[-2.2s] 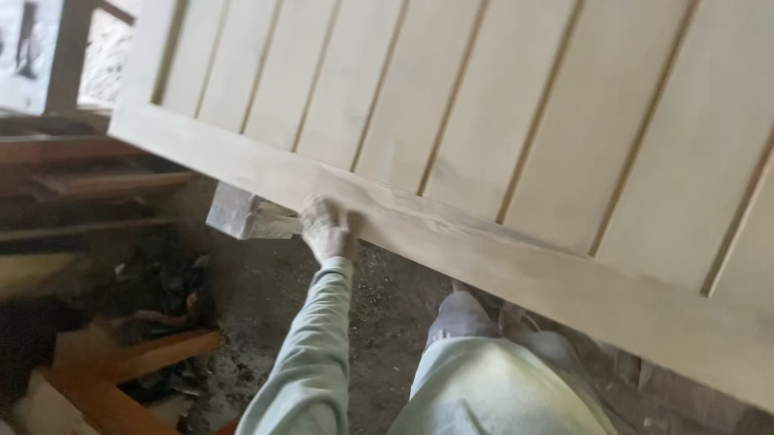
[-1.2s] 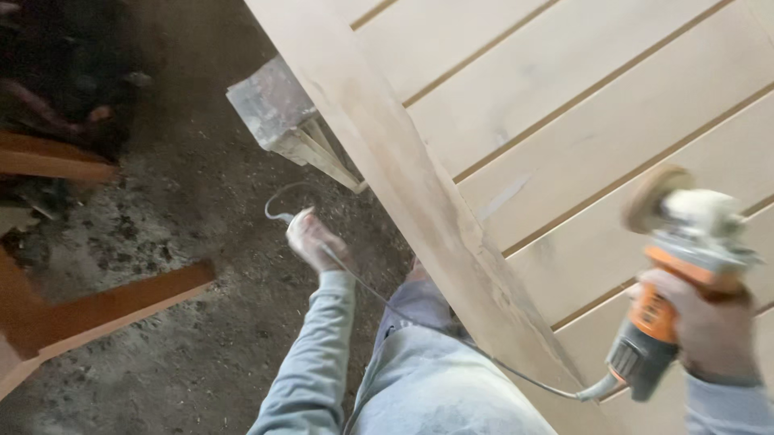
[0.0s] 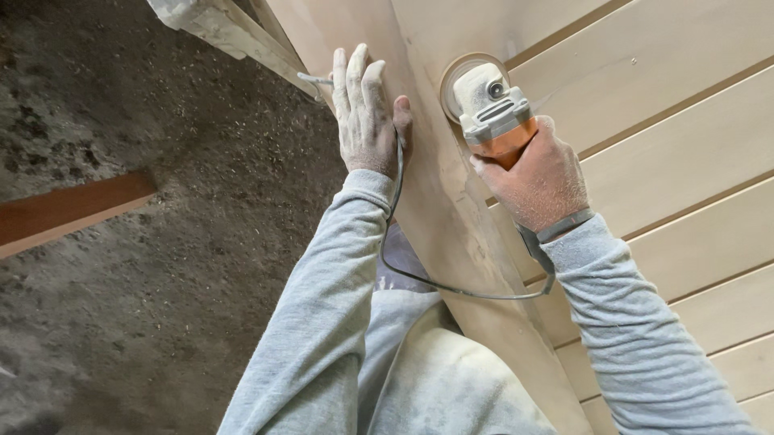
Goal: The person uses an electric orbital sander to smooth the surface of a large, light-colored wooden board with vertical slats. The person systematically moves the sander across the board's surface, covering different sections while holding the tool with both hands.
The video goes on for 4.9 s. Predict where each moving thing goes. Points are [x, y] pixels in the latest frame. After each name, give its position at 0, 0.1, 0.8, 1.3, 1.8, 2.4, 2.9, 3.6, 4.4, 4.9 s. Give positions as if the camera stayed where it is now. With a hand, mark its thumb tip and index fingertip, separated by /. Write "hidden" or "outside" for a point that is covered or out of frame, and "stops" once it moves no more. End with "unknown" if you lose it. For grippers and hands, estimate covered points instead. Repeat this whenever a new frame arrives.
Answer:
orange and gray corded electric sander: [503, 139] [507, 145] [541, 232] [588, 228] [707, 166] [764, 104] [540, 182] [763, 87] [573, 163] outside
left hand: [402, 95]/[380, 60] [402, 95]/[380, 60] [400, 92]/[381, 58] [417, 100]/[404, 64] [426, 102]/[404, 56] [427, 101]/[401, 52] stops
right hand: [476, 160]/[524, 134] [478, 165]/[524, 141] [511, 241]/[550, 229] [559, 234]/[598, 215] [666, 179]/[698, 151] [734, 95]/[750, 89] [525, 200]/[563, 176] [726, 94]/[753, 90] [559, 181]/[595, 155] [747, 58]/outside

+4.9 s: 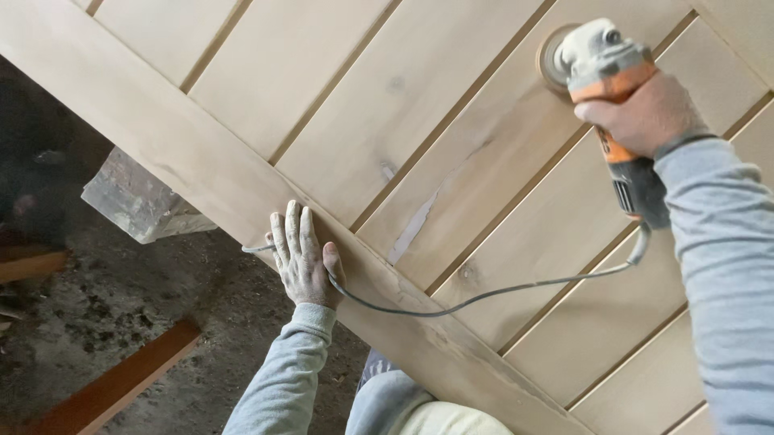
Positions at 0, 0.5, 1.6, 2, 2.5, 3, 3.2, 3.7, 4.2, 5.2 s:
orange and gray corded electric sander: [614, 97] [500, 120] [607, 80] [517, 140] [516, 147] [564, 87] [494, 148] [420, 238] [484, 183] [558, 144]
left hand: [328, 241]/[303, 208] [329, 240]/[302, 205] [330, 244]/[308, 208] [331, 244]/[309, 207] [332, 243]/[309, 207] [331, 242]/[306, 206] [331, 244]/[305, 207] [325, 246]/[298, 208] [328, 245]/[300, 209] [396, 283]/[406, 240]
right hand: [583, 114]/[608, 95] [478, 152]/[501, 118] [572, 96]/[599, 85] [494, 162]/[516, 155] [496, 171]/[531, 152] [536, 106]/[567, 91] [472, 169]/[506, 149] [425, 258]/[442, 228] [457, 204]/[492, 181] [538, 167]/[564, 145]

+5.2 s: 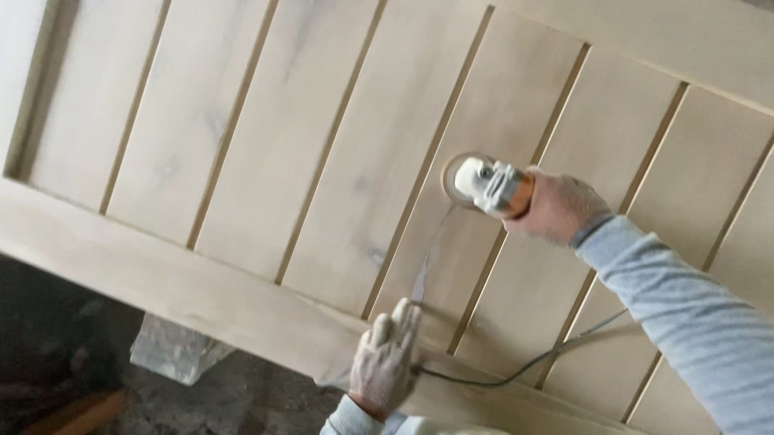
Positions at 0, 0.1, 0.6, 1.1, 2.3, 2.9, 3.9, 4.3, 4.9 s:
orange and gray corded electric sander: [514, 195] [524, 160] [527, 61] [512, 93] [585, 77] [561, 146] [575, 75] [546, 115] [498, 230]
left hand: [418, 357]/[414, 315] [426, 371]/[441, 317] [606, 151]/[530, 97] [597, 152]/[571, 136] [663, 147]/[595, 117] [651, 208]/[599, 179] [651, 145]/[601, 117] [633, 179]/[597, 169] [609, 265]/[597, 257]
right hand: [504, 220]/[520, 192] [508, 187]/[523, 161] [509, 86]/[534, 72] [506, 120]/[525, 106] [563, 99]/[583, 93] [543, 170]/[566, 162] [555, 103]/[577, 88] [534, 142]/[553, 128] [500, 247]/[517, 222]

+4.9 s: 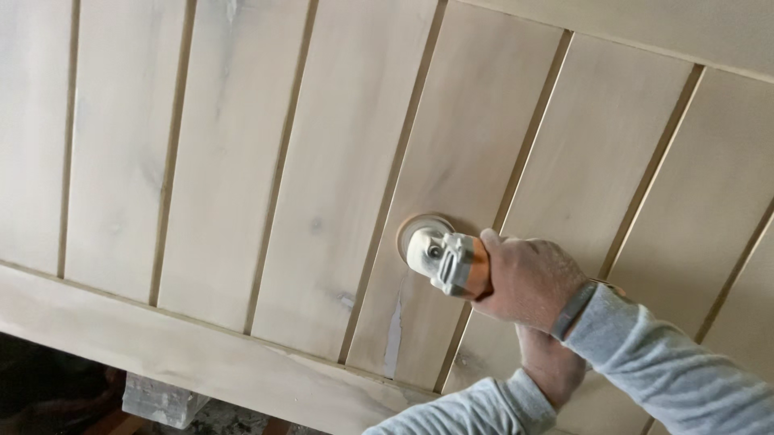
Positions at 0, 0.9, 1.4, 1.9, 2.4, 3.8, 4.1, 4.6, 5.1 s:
orange and gray corded electric sander: [472, 267] [595, 109] [525, 259] [518, 409] [584, 407] [622, 423] [647, 369] [718, 268] [632, 359]
left hand: [598, 310]/[586, 296] [680, 202]/[601, 162] [627, 332]/[596, 293] outside/[582, 417] outside/[641, 425] outside/[717, 431] [767, 417]/[756, 400] outside [738, 410]/[708, 375]
right hand: [474, 288]/[494, 254] [563, 144]/[580, 123] [507, 282]/[535, 260] outside/[535, 401] outside/[597, 404] outside/[633, 418] [643, 415]/[662, 374] [678, 309]/[687, 260] [621, 392]/[648, 350]

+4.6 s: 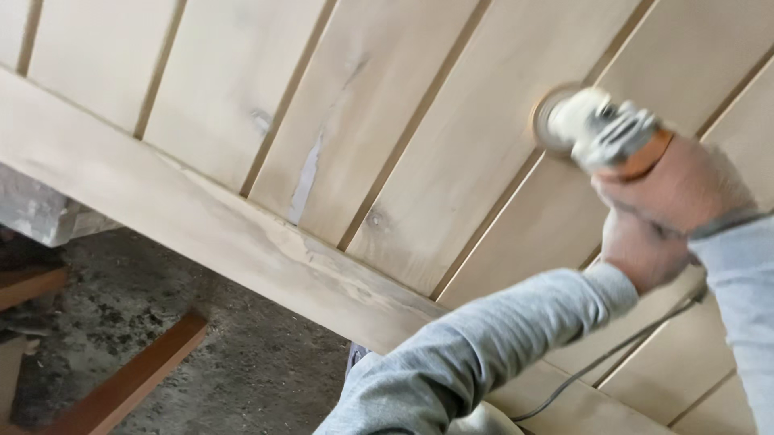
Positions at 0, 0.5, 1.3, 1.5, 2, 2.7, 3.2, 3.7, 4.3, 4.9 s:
orange and gray corded electric sander: [636, 152] [531, 234] [554, 243] [601, 191] [549, 160] [503, 214] [640, 31] [533, 83] [455, 195] [422, 268]
left hand: [707, 229]/[688, 207] [609, 283]/[594, 257] [641, 293]/[639, 277] [686, 248]/[680, 238] [627, 219]/[608, 204] [590, 265]/[588, 235] [693, 118]/[618, 82] [606, 148]/[573, 111] [536, 241]/[514, 208] [515, 305]/[508, 276]
right hand: [587, 181]/[611, 139] [511, 262]/[548, 229] [547, 269]/[578, 234] [581, 224]/[617, 184] [527, 191]/[564, 153] [499, 244]/[526, 203] [599, 62]/[633, 34] [502, 117]/[540, 89] [436, 223]/[476, 189] [423, 292]/[442, 258]

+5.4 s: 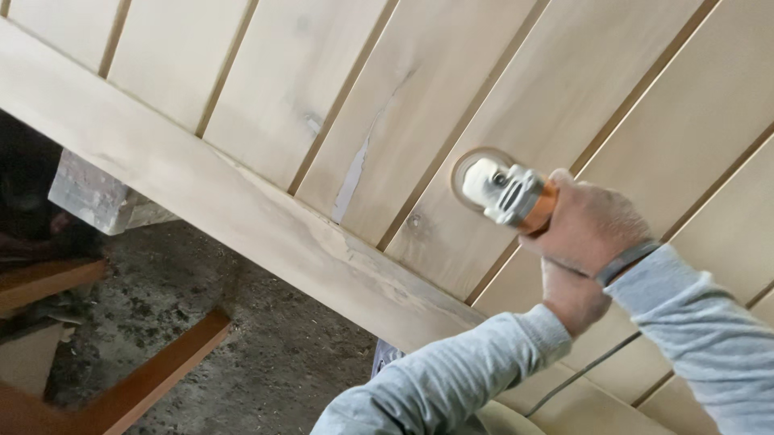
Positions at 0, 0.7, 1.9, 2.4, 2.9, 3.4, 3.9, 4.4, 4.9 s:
orange and gray corded electric sander: [533, 207] [594, 96] [522, 247] [448, 250] [545, 156] [630, 9] outside [768, 11] outside
left hand: [630, 257]/[626, 235] [657, 171]/[607, 133] [617, 306]/[618, 287] [545, 300]/[544, 271] [647, 213]/[626, 201] [737, 78]/[667, 42] [770, 19]/outside outside/[767, 64] outside/[701, 6]
right hand: [520, 233]/[555, 196] [561, 132]/[605, 104] [517, 269]/[541, 235] [453, 273]/[472, 235] [528, 182]/[564, 152] [602, 52]/[647, 31] outside [721, 41]/[757, 39] outside

